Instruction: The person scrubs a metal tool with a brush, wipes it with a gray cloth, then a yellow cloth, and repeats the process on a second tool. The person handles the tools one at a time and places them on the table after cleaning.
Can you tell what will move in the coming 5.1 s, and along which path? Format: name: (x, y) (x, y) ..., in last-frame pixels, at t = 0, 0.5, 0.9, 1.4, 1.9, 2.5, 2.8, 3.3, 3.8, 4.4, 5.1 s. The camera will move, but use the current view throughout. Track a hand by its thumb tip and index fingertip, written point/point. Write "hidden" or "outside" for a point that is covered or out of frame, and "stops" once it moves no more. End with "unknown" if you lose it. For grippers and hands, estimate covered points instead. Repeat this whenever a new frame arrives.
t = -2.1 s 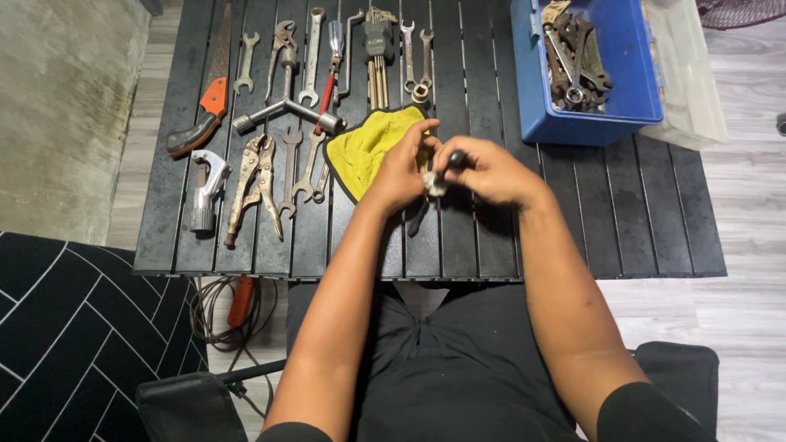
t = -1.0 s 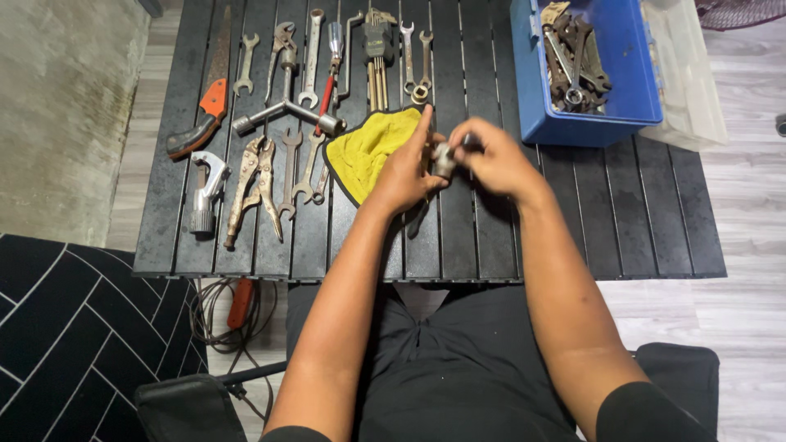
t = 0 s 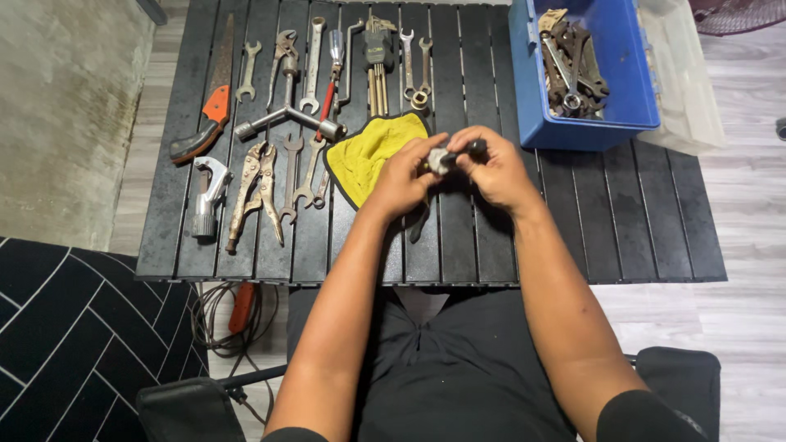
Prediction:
black-handled brush with white bristles: (456, 155) (469, 136) (451, 144) (454, 142) (472, 130) stops
yellow cloth with gray backing: (366, 153) (366, 153) (366, 153) (366, 153) (366, 153) (334, 163) (327, 192) (370, 153) (392, 149) (367, 142) (364, 139)
dark metal socket: (425, 165) (434, 152) (422, 153) (421, 148) (433, 156) (432, 173) (419, 181) (430, 178) (427, 177) stops
left hand: (440, 181)/(442, 136) (430, 167)/(439, 141) (418, 152)/(430, 137) (415, 147)/(427, 136) (426, 151)/(414, 124) (311, 153)/(307, 153) (362, 150)/(351, 164) (420, 195)/(410, 169) (426, 210)/(428, 175) (408, 197)/(407, 155) (407, 182)/(402, 152)
right hand: (455, 156)/(458, 146) (461, 144)/(466, 135) (452, 147)/(456, 139) (455, 151)/(457, 141) (438, 171)/(438, 142) (433, 182)/(441, 160) (427, 193)/(433, 171) (430, 189)/(444, 166) (434, 188)/(443, 176) (429, 189)/(436, 170) (428, 191)/(456, 160)

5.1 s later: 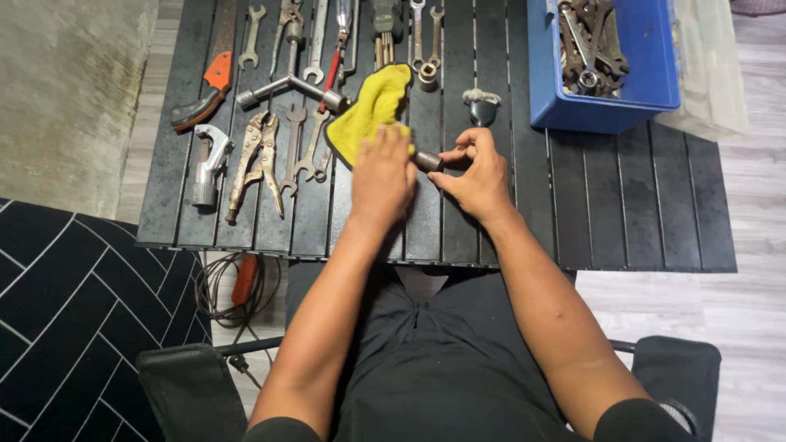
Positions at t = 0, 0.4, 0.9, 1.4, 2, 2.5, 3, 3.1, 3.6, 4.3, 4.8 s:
yellow cloth with gray backing: (371, 118) (372, 121) (393, 132) (370, 116) (390, 125) (374, 116) (380, 126) (393, 133) (368, 117) (376, 114) (387, 129)
left hand: (413, 164)/(408, 133) (414, 168)/(419, 138) (428, 190)/(438, 151) (411, 162)/(410, 131) (426, 169)/(427, 145) (413, 161)/(411, 128) (421, 171)/(427, 144) (430, 187)/(440, 153) (411, 164)/(405, 133) (418, 171)/(414, 131) (429, 175)/(433, 136)
right hand: (434, 175)/(463, 143) (433, 175)/(463, 143) (438, 168)/(446, 150) (434, 175)/(460, 148) (437, 168)/(469, 146) (435, 173)/(467, 146) (435, 170)/(457, 145) (434, 171)/(458, 144) (434, 173)/(467, 147) (437, 171)/(466, 145) (446, 158)/(451, 144)

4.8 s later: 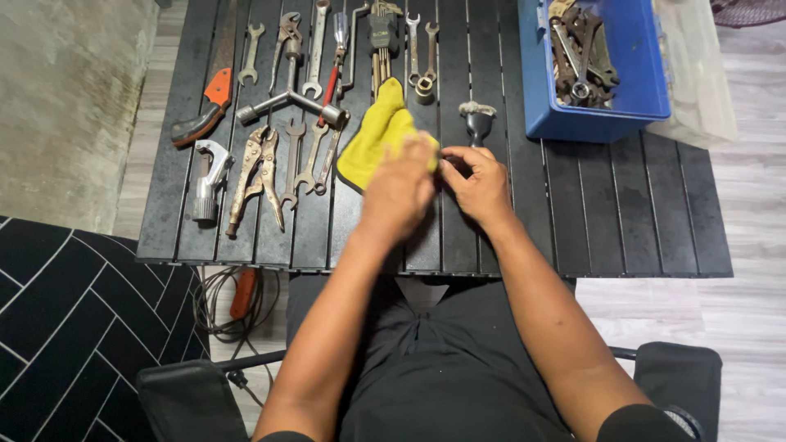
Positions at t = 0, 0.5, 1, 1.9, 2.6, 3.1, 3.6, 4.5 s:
yellow cloth with gray backing: (381, 135) (387, 134) (367, 123) (388, 133) (378, 137) (363, 124) (383, 134) (359, 124)
left hand: (424, 180)/(427, 141) (413, 176)/(421, 152) (413, 165)/(411, 135) (424, 174)/(430, 152) (425, 183)/(429, 155) (408, 168)/(401, 141) (432, 178)/(430, 152) (401, 170)/(398, 138)
right hand: (440, 162)/(445, 149) (439, 167)/(444, 149) (434, 174)/(459, 149) (438, 165)/(465, 146) (427, 171)/(448, 135) (426, 179)/(460, 133) stops

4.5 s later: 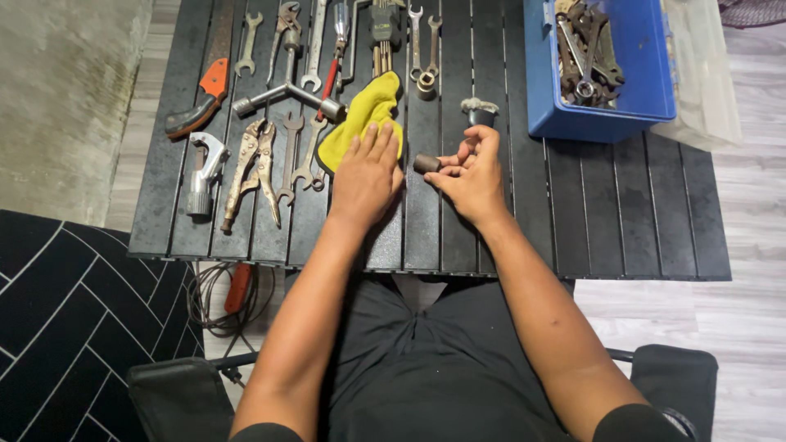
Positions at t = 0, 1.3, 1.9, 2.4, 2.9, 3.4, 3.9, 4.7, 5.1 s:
black-handled brush with white bristles: (480, 115) (480, 115) (480, 115) (480, 115) (480, 115) (464, 142) (438, 161) (426, 174) (437, 155)
yellow cloth with gray backing: (364, 122) (382, 135) (354, 127) (339, 135) (334, 151) stops
dark metal socket: (426, 165) (437, 165) (508, 98) hidden hidden hidden hidden hidden hidden
shiny silver socket: (425, 85) (425, 85) (425, 85) (426, 88) (397, 140) (414, 159) (410, 170) stops
left hand: (404, 168)/(403, 137) (410, 185)/(420, 158) (388, 165)/(385, 142) (384, 163)/(386, 154) (405, 154)/(390, 129) (421, 172)/(409, 150) (420, 183)/(417, 149) (419, 180)/(416, 155) (421, 174)/(414, 153)
right hand: (431, 178)/(466, 137) (433, 175)/(467, 141) (512, 107)/(546, 89) (432, 92)/(434, 69) (408, 136)/(404, 125) (474, 158)/(464, 126) (429, 172)/(443, 153) (416, 178)/(431, 158) (430, 158)/(449, 144)

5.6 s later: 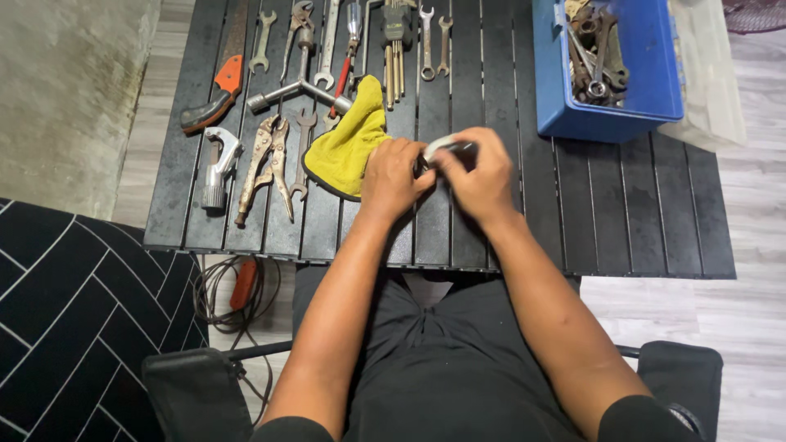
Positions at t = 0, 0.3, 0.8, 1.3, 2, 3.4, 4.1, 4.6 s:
black-handled brush with white bristles: (450, 150) (463, 143) (451, 148) (451, 145) (446, 150) (439, 162) (447, 156) (457, 144)
left hand: (432, 173)/(425, 149) (432, 170)/(427, 149) (431, 172)/(424, 148) (426, 173)/(418, 130) (428, 173)/(424, 123) (433, 174)/(423, 145) (432, 171)/(424, 153) (431, 170)/(423, 137)
right hand: (441, 152)/(460, 138) (451, 148)/(468, 134) (442, 152)/(458, 137) (447, 154)/(470, 117) (453, 156)/(453, 132) (458, 170)/(453, 154) (454, 161)/(459, 151) (462, 152)/(470, 137)

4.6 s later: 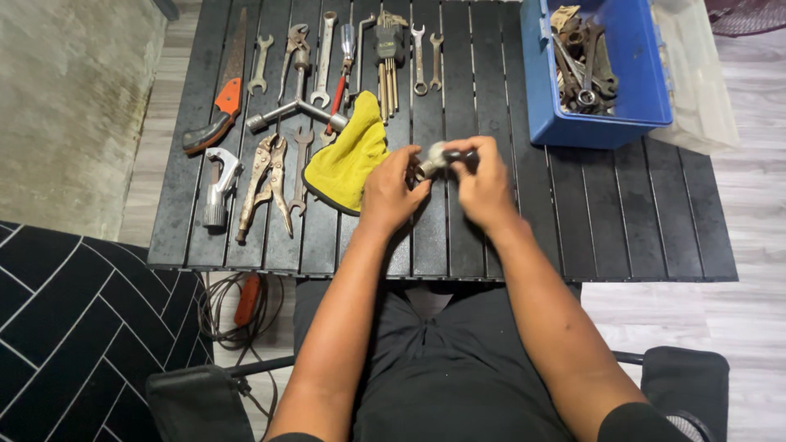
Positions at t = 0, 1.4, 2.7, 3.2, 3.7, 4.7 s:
right hand: (457, 163)/(463, 148) (450, 162)/(460, 139) (449, 160)/(459, 143) (450, 161)/(464, 131) (446, 160)/(462, 132) (450, 157)/(472, 128)

